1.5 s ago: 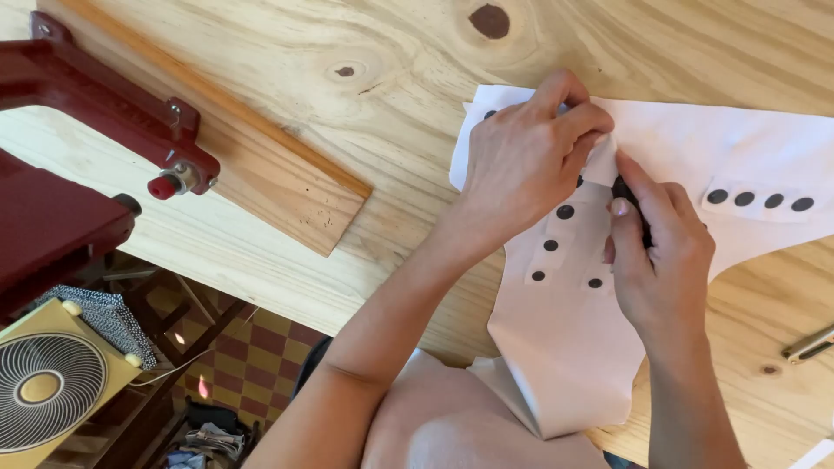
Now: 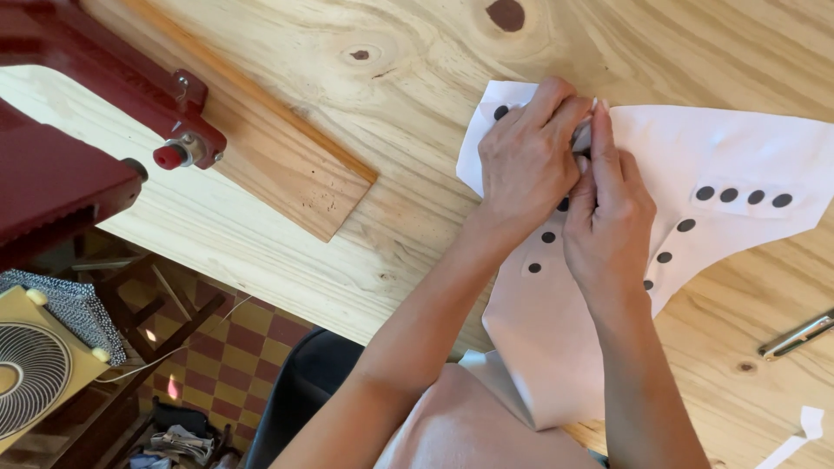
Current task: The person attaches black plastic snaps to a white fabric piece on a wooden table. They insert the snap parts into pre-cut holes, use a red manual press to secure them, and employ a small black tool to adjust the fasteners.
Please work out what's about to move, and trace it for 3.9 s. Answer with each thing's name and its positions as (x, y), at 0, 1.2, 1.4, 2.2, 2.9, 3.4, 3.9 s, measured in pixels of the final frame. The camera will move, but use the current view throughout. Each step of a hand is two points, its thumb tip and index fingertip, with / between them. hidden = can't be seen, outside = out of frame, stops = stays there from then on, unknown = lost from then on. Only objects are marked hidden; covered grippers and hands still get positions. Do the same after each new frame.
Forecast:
white fabric piece with black snaps and patterned reverse: (639, 241) (576, 279) (582, 255) (608, 242) (613, 235) (612, 224) (604, 240)
black-handled awl: (584, 150) (600, 176) (625, 216) outside outside stops
left hand: (559, 111)/(577, 120) (554, 131)/(582, 122) (527, 132)/(585, 84) (583, 113)/(591, 110) (626, 143)/(600, 134) (604, 145)/(599, 130) (565, 145)/(600, 135)
right hand: (598, 175)/(605, 109) (599, 184)/(627, 120) (619, 221)/(640, 172) outside outside outside unknown

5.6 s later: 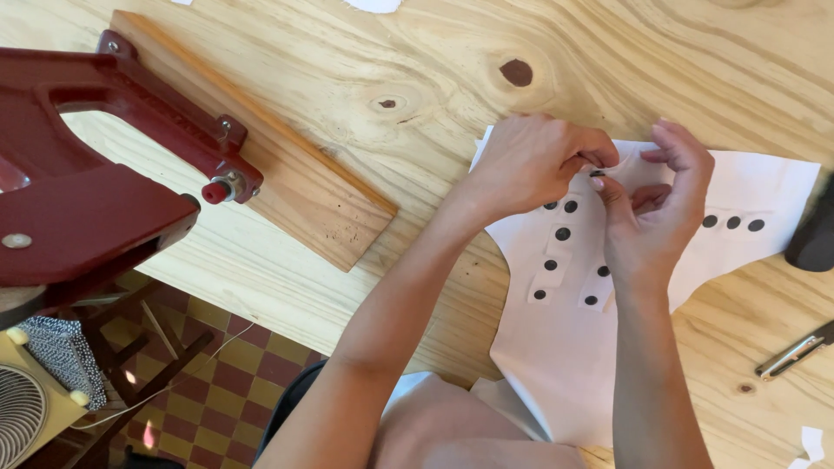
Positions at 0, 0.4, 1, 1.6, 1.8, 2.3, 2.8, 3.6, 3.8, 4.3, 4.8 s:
white fabric piece with black snaps and patterned reverse: (589, 267) (583, 270) (583, 272) (588, 312) (604, 394) outside outside outside outside outside outside
black plastic snap cap: (597, 173) (588, 181) hidden hidden hidden hidden hidden hidden hidden outside outside
left hand: (565, 158)/(602, 165) (580, 171)/(585, 164) (579, 163)/(586, 168) (605, 211)/(612, 205) (652, 306)/(649, 302) outside outside outside unknown
right hand: (599, 169)/(647, 144) (600, 174)/(606, 194) (599, 177)/(601, 196) (625, 225)/(616, 244) (662, 324)/(671, 343) outside outside outside outside outside outside

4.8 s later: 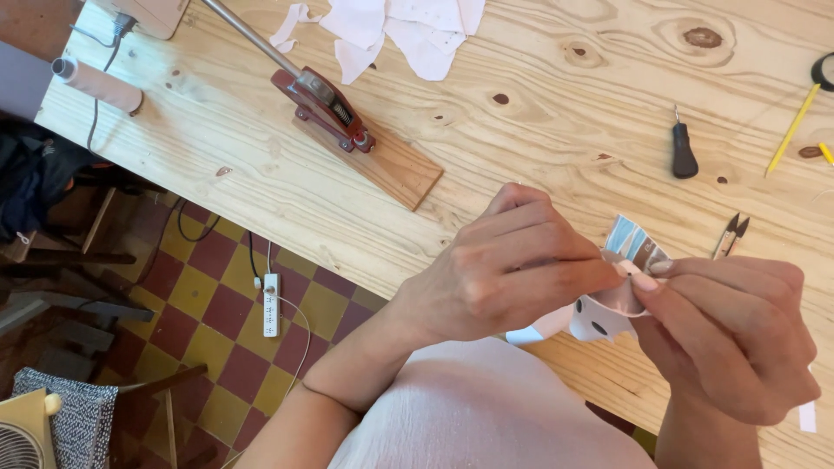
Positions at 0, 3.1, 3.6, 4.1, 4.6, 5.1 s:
white fabric piece with black snaps and patterned reverse: (606, 307) (563, 113) (535, 183) (530, 369) (510, 346) (454, 313)
black plastic snap socket: hidden outside (579, 209) (562, 282) (527, 261) (467, 251)
left hand: (592, 260)/(609, 273) (572, 123)/(589, 124) (542, 214)/(551, 223) (517, 333)/(526, 324) (474, 287)/(494, 284) (403, 275)/(421, 282)
right hand: (641, 273)/(656, 291) outside (592, 207)/(589, 216) (574, 286)/(564, 282) (558, 320)/(548, 271) (473, 261)/(483, 252)

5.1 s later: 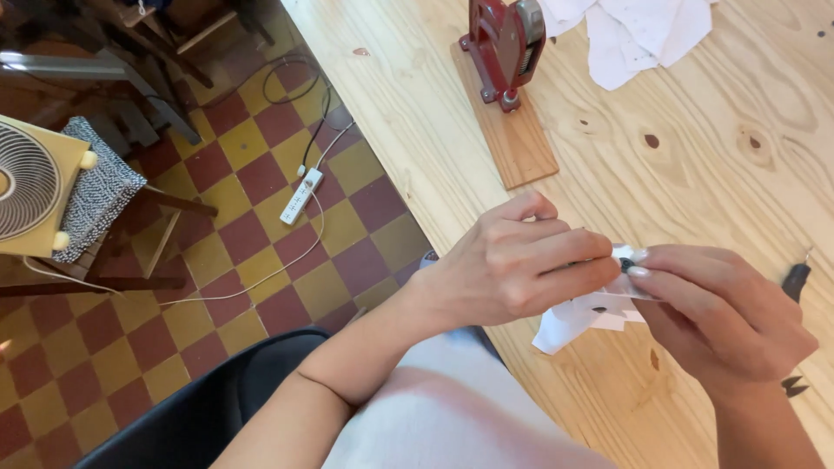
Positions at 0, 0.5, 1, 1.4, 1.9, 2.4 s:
white fabric piece with black snaps and patterned reverse: (593, 310) (511, 198) (466, 155) (505, 197) (506, 189) (511, 194)
black plastic snap socket: (627, 264) (539, 172) (505, 139) (542, 124) hidden hidden
left hand: (598, 250)/(596, 266) (496, 143)/(501, 150) (463, 110)/(468, 114) (516, 142)/(519, 113) (525, 139)/(527, 107) (528, 136)/(523, 104)
right hand: (626, 276)/(644, 274) (544, 176)/(552, 167) (512, 133)/(513, 136) (554, 132)/(560, 127) (606, 127)/(607, 127) (621, 134)/(621, 133)

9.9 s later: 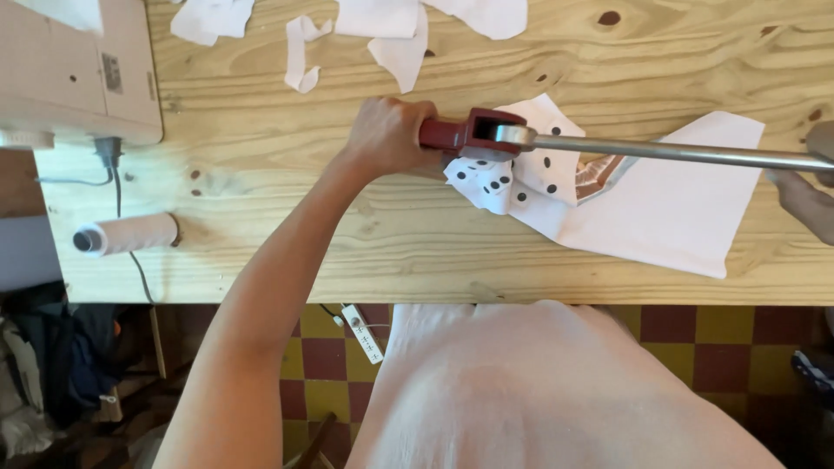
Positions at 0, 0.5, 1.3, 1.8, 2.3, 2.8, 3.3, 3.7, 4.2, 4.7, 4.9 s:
white fabric piece with black snaps and patterned reverse: (599, 195) (599, 195) (599, 195) (612, 185) (607, 190) (631, 221) (736, 237) (806, 229) outside (813, 267) outside
red manual snap press with metal lever: (469, 135) (469, 163) (482, 119) (471, 103) (463, 121) (452, 145) stops
left hand: (436, 149)/(419, 136) (443, 145)/(434, 134) (438, 145)/(420, 88) (497, 145)/(480, 133) (502, 142)/(498, 149) (581, 193)/(586, 184) outside outside outside outside outside
right hand: (803, 167)/(809, 144) (829, 222)/outside unknown

